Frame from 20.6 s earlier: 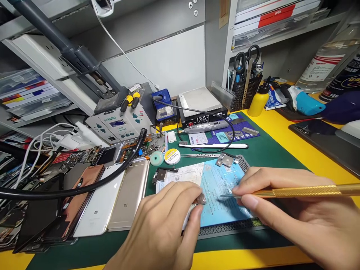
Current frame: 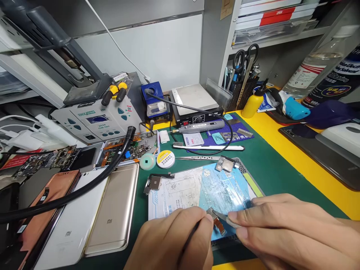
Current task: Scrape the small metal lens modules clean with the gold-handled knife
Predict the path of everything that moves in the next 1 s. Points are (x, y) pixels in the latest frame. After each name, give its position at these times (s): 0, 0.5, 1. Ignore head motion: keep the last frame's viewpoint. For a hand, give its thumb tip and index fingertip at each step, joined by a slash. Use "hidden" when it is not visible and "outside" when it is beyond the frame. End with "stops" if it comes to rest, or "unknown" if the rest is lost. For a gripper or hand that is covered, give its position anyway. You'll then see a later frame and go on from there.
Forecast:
gold-handled knife: (229, 221) (229, 220) (285, 220)
small metal lens module with orange flex cable: (215, 218) (208, 213) (202, 208)
right hand: (252, 250)/(237, 239) (250, 238)/(235, 235) (250, 209)/(243, 216)

